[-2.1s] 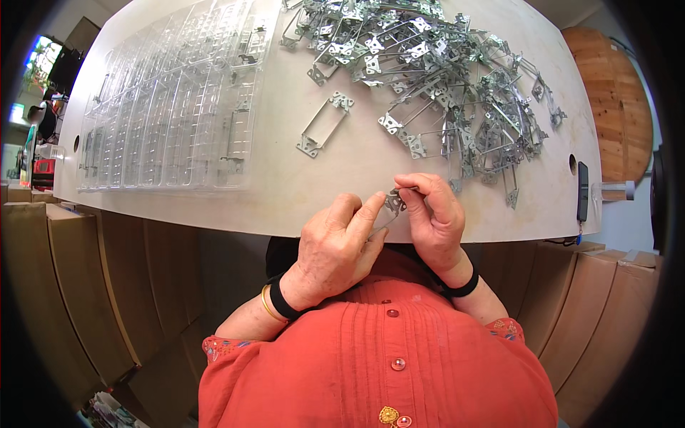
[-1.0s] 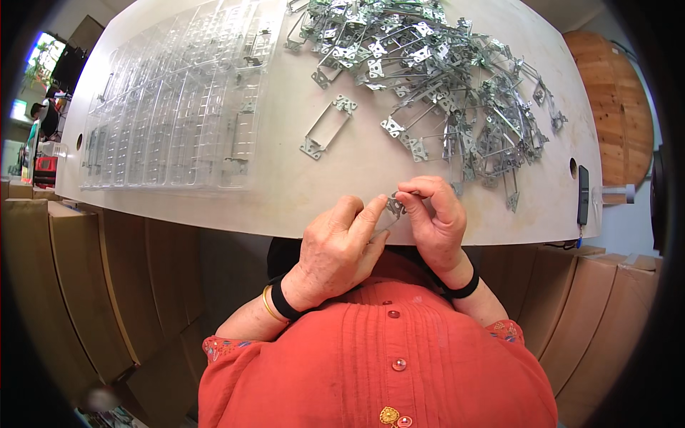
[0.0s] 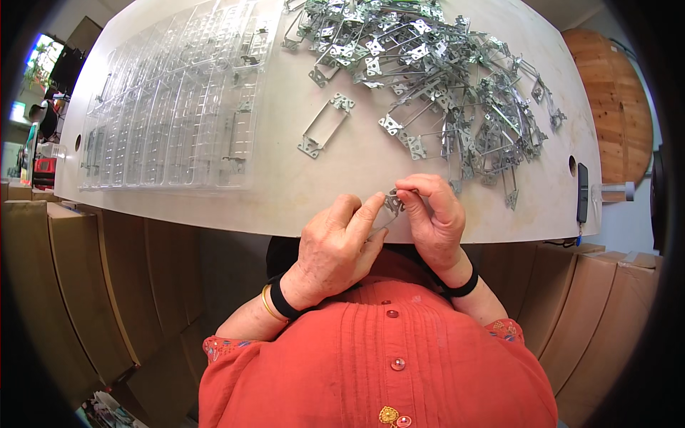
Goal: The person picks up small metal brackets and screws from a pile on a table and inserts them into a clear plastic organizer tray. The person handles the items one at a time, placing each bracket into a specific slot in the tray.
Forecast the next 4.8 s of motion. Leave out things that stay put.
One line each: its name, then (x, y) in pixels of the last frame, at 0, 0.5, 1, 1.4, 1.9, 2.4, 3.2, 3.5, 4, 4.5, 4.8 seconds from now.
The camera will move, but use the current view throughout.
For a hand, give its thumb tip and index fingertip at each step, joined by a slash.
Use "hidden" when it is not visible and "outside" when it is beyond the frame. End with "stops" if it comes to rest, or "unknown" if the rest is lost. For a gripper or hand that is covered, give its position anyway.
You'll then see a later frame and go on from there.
rectangular metal bracket: (379, 214) (380, 213) (388, 207) (387, 197) (348, 198) (341, 199) (343, 201) (316, 179) (98, 97) (96, 86) (112, 81)
thin metal pin tool: (408, 189) (414, 191) (423, 192) (438, 194) (425, 193) (422, 193) (423, 182) (423, 183) (402, 175) hidden hidden
left hand: (376, 231)/(381, 196) (376, 231)/(382, 196) (379, 226)/(385, 189) (381, 214)/(383, 179) (362, 208)/(338, 181) (338, 214)/(317, 183) (327, 217)/(323, 218) (296, 207)/(292, 202) (112, 118)/(111, 115) (100, 95)/(102, 97) (112, 91)/(114, 91)
right hand: (399, 193)/(402, 184) (401, 193)/(408, 186) (420, 196)/(424, 188) (434, 197)/(437, 187) (420, 195)/(423, 187) (415, 196)/(418, 189) (422, 179)/(423, 180) (418, 180)/(421, 180) (395, 176)/(401, 178) (394, 174)/(399, 178) (395, 179)/(400, 182)

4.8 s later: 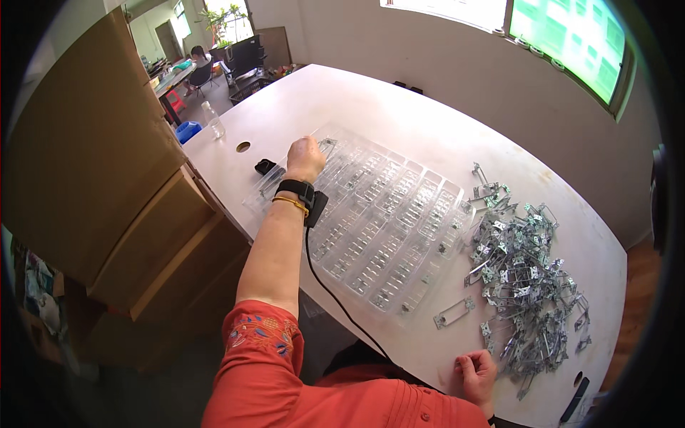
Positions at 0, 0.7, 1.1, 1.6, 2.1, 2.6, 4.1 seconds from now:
rectangular metal bracket: (454, 312) (454, 312) (454, 312) (454, 312) (454, 312) (454, 312) (449, 330)
left hand: (314, 153)/(313, 152) (318, 154)/(317, 152) (319, 159)/(319, 158) (323, 160)/(322, 158) (319, 150)/(318, 147) (304, 173)/(314, 154) (429, 355)/(434, 338)
right hand: (464, 357)/(465, 360) (464, 357)/(466, 360) (465, 356)/(467, 359) (465, 356)/(467, 360) (465, 357)/(465, 361) (462, 363)/(463, 365) (452, 379)/(460, 374)

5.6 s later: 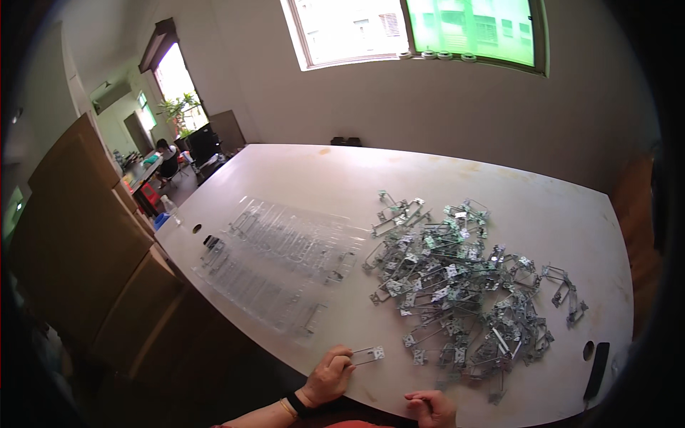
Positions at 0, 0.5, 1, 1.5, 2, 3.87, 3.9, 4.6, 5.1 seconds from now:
rectangular metal bracket: (363, 356) (384, 364) (390, 364) (388, 363) (386, 360) (387, 372) (387, 373) (383, 376) (377, 376)
left hand: (355, 366)/(350, 362) (371, 367)/(365, 364) (375, 362)/(373, 356) (372, 360)/(376, 352) (376, 371)/(377, 347) (379, 381)/(382, 360) (379, 381)/(382, 360) (373, 381)/(377, 362) (366, 382)/(370, 364)
right hand: (414, 401)/(413, 396) (427, 386)/(423, 382) (421, 381)/(420, 373) (421, 380)/(421, 374) (421, 377)/(420, 371) (415, 377)/(415, 374) (415, 377)/(416, 374) (418, 377)/(419, 373) (409, 377)/(413, 367)

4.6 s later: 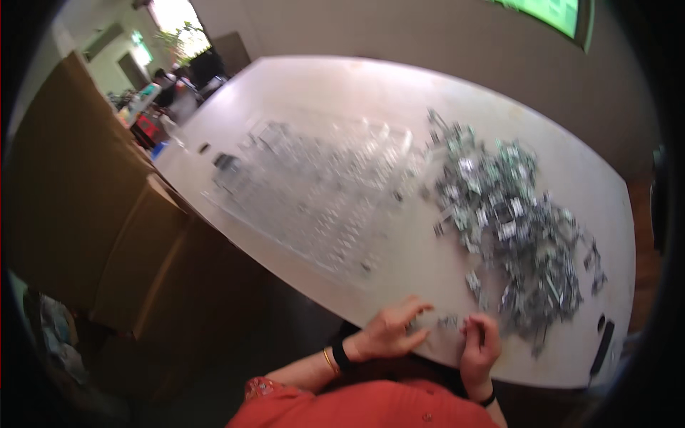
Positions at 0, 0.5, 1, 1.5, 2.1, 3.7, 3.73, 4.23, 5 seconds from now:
right hand: (469, 324)/(472, 319) (465, 324)/(471, 314) (462, 321)/(467, 312) (460, 320)/(463, 313) (456, 320)/(462, 317) stops

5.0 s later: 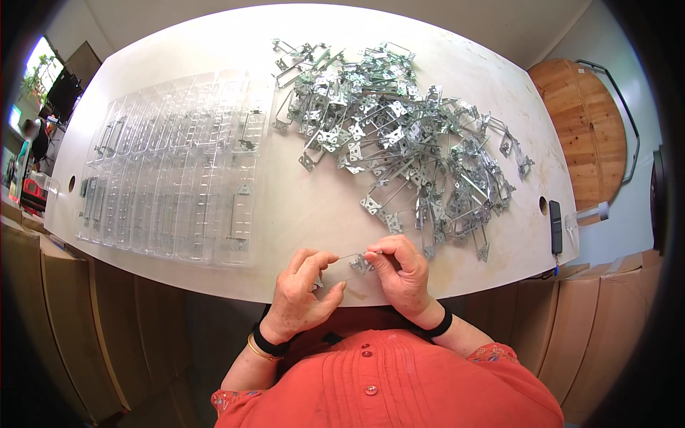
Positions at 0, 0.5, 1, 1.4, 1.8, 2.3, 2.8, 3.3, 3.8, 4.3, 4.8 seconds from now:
left hand: (338, 284)/(335, 258) (338, 285)/(335, 259) (339, 285)/(336, 259) (338, 285)/(335, 259) (337, 280)/(331, 255) (337, 277)/(329, 252) (336, 278)/(328, 254) (340, 277)/(329, 253) (341, 275)/(331, 253) (341, 274)/(330, 251) (343, 270)/(331, 249)

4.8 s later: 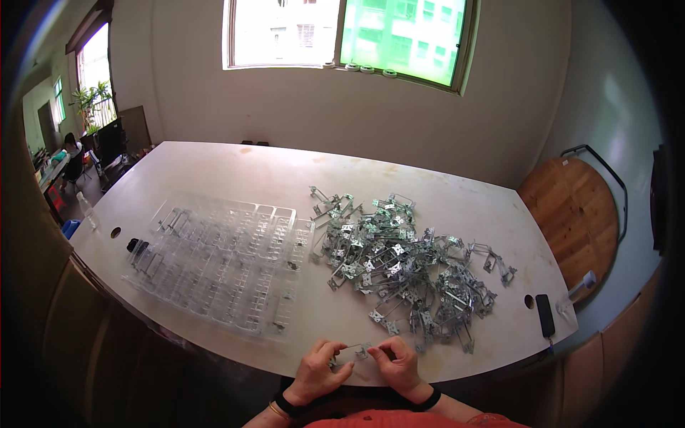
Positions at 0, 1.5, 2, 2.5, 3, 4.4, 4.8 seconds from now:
thin metal pin tool: (378, 349) (373, 355) (367, 358) (365, 359) (375, 352) (380, 344) (383, 344)
left hand: (352, 364)/(344, 347) (347, 346)/(339, 331) (348, 341)/(345, 329) (346, 347)/(339, 336) (347, 354)/(342, 346) (352, 370)/(344, 349) (345, 370)/(341, 350)
right hand: (369, 350)/(377, 350) (364, 358)/(369, 355) (360, 362)/(363, 358) (358, 365)/(361, 360) (366, 358)/(370, 354) (377, 347)/(377, 340) (381, 347)/(379, 339)

